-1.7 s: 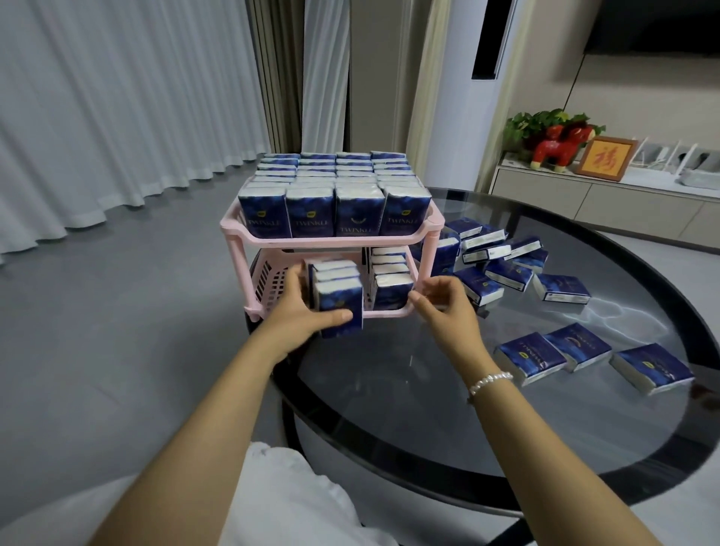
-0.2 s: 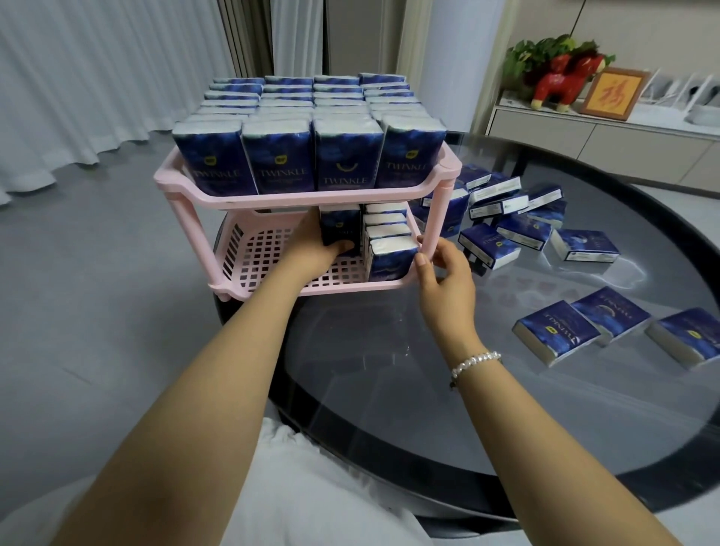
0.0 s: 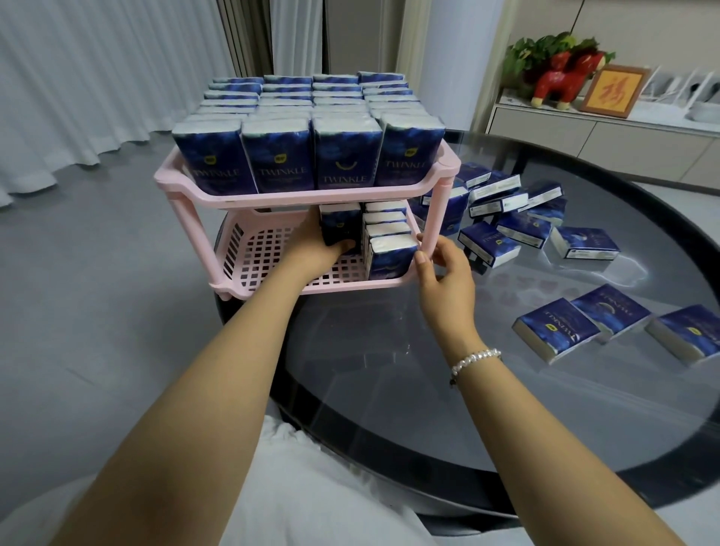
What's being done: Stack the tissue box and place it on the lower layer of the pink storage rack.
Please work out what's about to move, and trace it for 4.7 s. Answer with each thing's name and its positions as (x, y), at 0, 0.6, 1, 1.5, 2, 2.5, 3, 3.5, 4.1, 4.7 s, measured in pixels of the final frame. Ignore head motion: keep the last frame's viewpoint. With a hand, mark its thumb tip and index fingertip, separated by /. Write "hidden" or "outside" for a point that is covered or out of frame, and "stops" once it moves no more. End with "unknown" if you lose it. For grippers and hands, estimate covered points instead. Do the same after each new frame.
blue tissue pack: (556, 329) (556, 329) (556, 329) (556, 329) (548, 323) (523, 301) (500, 314) (530, 326) (523, 332) (470, 314)
blue tissue pack: (610, 311) (610, 311) (610, 311) (610, 311) (610, 311) (592, 308) (582, 309) (549, 321) (535, 323) (490, 311)
blue tissue pack: (689, 333) (689, 333) (689, 333) (689, 333) (689, 333) (689, 333) (689, 333) (689, 333) (651, 329) (565, 345)
left hand: (354, 240)/(334, 207) (350, 239)/(322, 204) (352, 259)/(338, 242) (503, 301)/(498, 292) (545, 332)/(536, 293) (507, 292)/(494, 267) (477, 282)/(487, 278) (549, 305)/(540, 290) (528, 310)/(515, 288) (485, 297)/(458, 271)
right hand: (419, 252)/(418, 237) (420, 252)/(419, 236) (430, 264)/(427, 242) (578, 332)/(592, 305) (557, 338)/(581, 310) (599, 300)/(597, 263) (572, 301)/(583, 288) (566, 307)/(553, 286) (651, 317)/(665, 310) (572, 317)/(572, 326)

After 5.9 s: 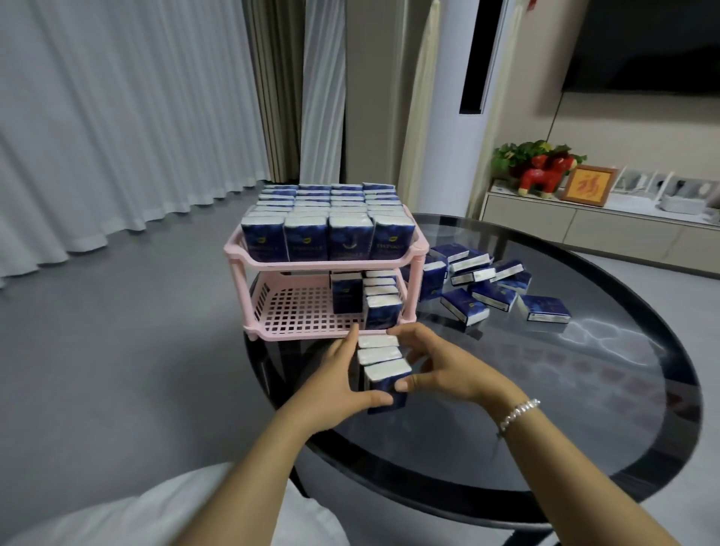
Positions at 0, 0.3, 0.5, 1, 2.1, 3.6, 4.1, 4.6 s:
blue tissue pack: (378, 343) (354, 316) (331, 284) (348, 283) stops
blue tissue pack: (381, 358) (356, 328) (333, 293) (348, 292) stops
blue tissue pack: (387, 384) (361, 355) (338, 316) (350, 312) stops
blue tissue pack: hidden hidden hidden hidden hidden (426, 313) (428, 337) (468, 356)
blue tissue pack: hidden hidden hidden hidden hidden (480, 283) (484, 309) (506, 307)
left hand: (392, 393)/(358, 315) (360, 361)/(350, 318) (338, 323)/(326, 287) (351, 312)/(336, 273) (466, 294)/(469, 282) (491, 281)/(469, 271) (479, 313)/(472, 290) (472, 345)/(451, 330)
right hand: (395, 385)/(387, 332) (375, 356)/(376, 309) (397, 314)/(416, 295) (404, 322)/(405, 299) (493, 297)/(489, 284) (495, 275)/(490, 275) (497, 305)/(498, 296) (523, 300)/(521, 282)

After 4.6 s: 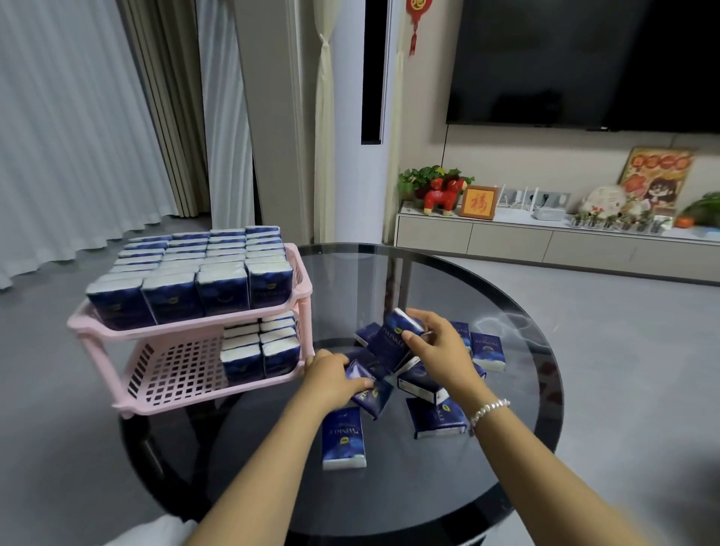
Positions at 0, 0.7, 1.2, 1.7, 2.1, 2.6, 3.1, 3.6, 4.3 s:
blue tissue pack: (369, 390) (324, 410) (275, 425) (289, 427) (278, 416) (257, 413) (238, 405) (233, 402) (241, 407)
blue tissue pack: (394, 338) (339, 375) (276, 395) (287, 405) (294, 411) (267, 407) (251, 402) (248, 401) (253, 405)
blue tissue pack: (343, 437) (343, 437) (355, 432) (365, 419) (341, 376) (303, 388) (291, 390) stops
blue tissue pack: hidden hidden (327, 376) (327, 376) (327, 376) (327, 376) (330, 377) (326, 395) (308, 407)
left hand: (370, 378)/(353, 365) (331, 359)/(339, 375) (272, 388)/(272, 372) (281, 401)/(281, 387) (287, 406)/(282, 381) (280, 389)/(276, 378) (267, 393)/(263, 380) (266, 394)/(261, 381) (269, 392)/(270, 379)
right hand: (406, 330)/(404, 311) (350, 362)/(341, 349) (333, 418)/(332, 386) (330, 434)/(343, 410) (321, 380)/(329, 375) (295, 383)/(298, 392) (323, 378)/(347, 364) (320, 402)/(345, 392) (305, 376)/(290, 361)

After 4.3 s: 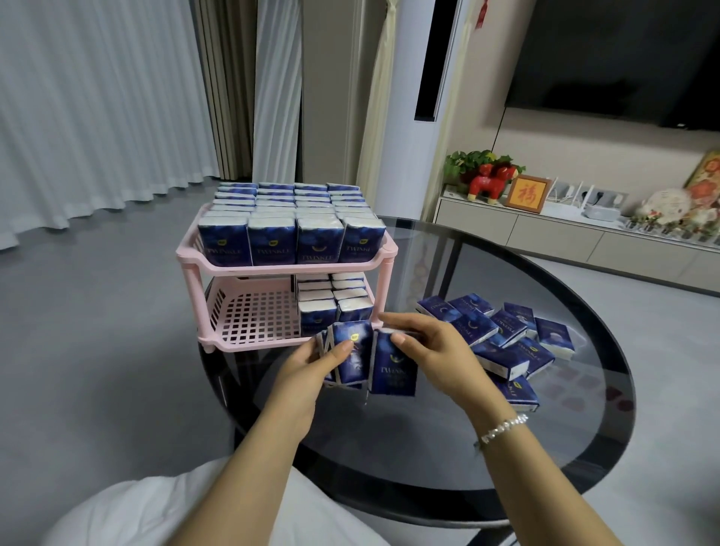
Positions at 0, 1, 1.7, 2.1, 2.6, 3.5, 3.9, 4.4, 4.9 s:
blue tissue pack: (324, 355) (341, 331) (329, 331) (263, 297) (257, 279) hidden hidden hidden hidden
blue tissue pack: (335, 355) (344, 344) (331, 344) (267, 307) (265, 282) hidden hidden hidden hidden
blue tissue pack: (351, 352) (350, 360) (337, 357) (274, 319) (271, 286) hidden hidden hidden hidden
blue tissue pack: (394, 362) (362, 388) (349, 383) (288, 341) (281, 305) (281, 294) stops
left hand: (354, 344)/(349, 333) (361, 399)/(303, 322) (355, 396)/(315, 323) (292, 353)/(250, 302) (292, 310)/(264, 289) (280, 297)/(267, 274) (284, 300)/(268, 292) (351, 331)/(340, 318) (426, 336)/(409, 317)
right hand: (392, 333)/(377, 317) (373, 401)/(359, 328) (359, 384)/(346, 337) (364, 327)/(378, 313) (368, 321)/(372, 304) (368, 320)/(371, 304) (368, 321)/(370, 304) (430, 337)/(432, 319) (444, 344)/(441, 338)

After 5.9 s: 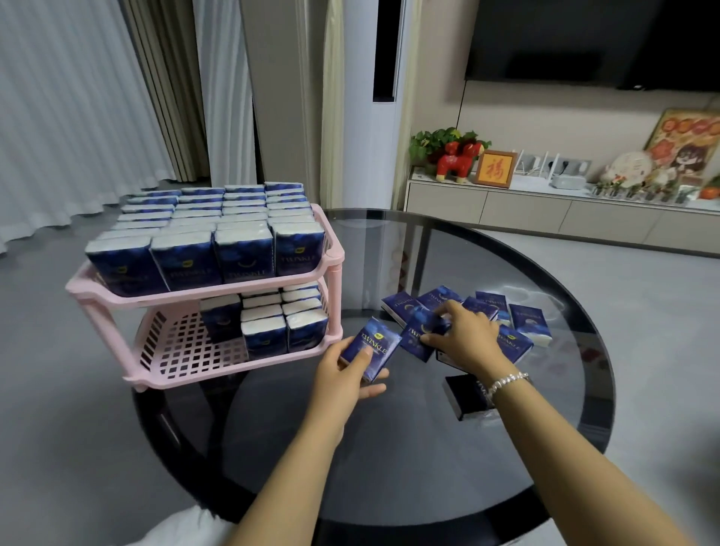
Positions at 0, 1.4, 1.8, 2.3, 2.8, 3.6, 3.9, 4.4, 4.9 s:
blue tissue pack: (370, 348) (353, 348) (348, 363) (321, 406) (286, 391) (190, 337) (192, 323) (202, 316) (213, 310)
blue tissue pack: (423, 333) (362, 343) (359, 354) (334, 401) (293, 404) (197, 352) (197, 337) (205, 328) (212, 321)
blue tissue pack: (402, 307) (393, 309) (410, 314) (350, 390) (303, 430) (212, 372) (209, 350) (227, 340) (222, 340)
left hand: (369, 346)/(363, 334) (357, 340)/(346, 334) (352, 351)/(350, 344) (335, 383)/(333, 364) (303, 451)/(277, 364) (222, 392)/(187, 332) (217, 358)/(185, 313) (232, 351)/(210, 329) (229, 351)/(192, 324)
right hand: (421, 331)/(435, 316) (394, 315)/(412, 299) (423, 306)/(430, 287) (357, 371)/(352, 346) (325, 435)/(294, 360) (214, 378)/(207, 309) (206, 353)/(198, 295) (216, 340)/(210, 304) (224, 334)/(213, 302)

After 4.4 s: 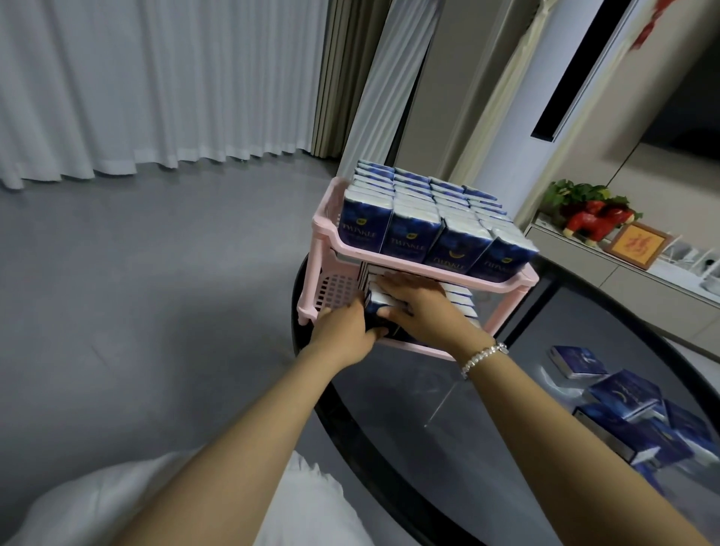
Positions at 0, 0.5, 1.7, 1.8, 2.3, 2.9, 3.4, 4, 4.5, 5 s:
blue tissue pack: (635, 482) (635, 482) (635, 482) (638, 486) (587, 435) (524, 390) (561, 389) (543, 373) (538, 370) (545, 369)
blue tissue pack: (615, 435) (615, 435) (615, 435) (615, 435) (605, 419) (563, 406) (572, 396) (548, 382) (548, 381) (541, 371)
blue tissue pack: (624, 395) (624, 395) (624, 395) (624, 395) (624, 395) (624, 395) (624, 395) (612, 390) (613, 381) (569, 376)
left hand: (387, 324)/(368, 296) (387, 323)/(358, 286) (606, 459)/(583, 433) (618, 466)/(592, 432) (584, 436)/(569, 403) (519, 384)/(516, 373) (570, 393)/(556, 377) (552, 377)/(542, 367) (562, 378)/(540, 368) (600, 394)/(540, 366)
right hand: (378, 309)/(378, 275) (389, 306)/(386, 274) (643, 484)/(665, 463) (638, 485)/(661, 475) (630, 444)/(633, 426) (563, 406)/(585, 409) (584, 402)/(585, 383) (603, 388)/(629, 362) (625, 363)/(643, 382) (584, 366)/(573, 348)

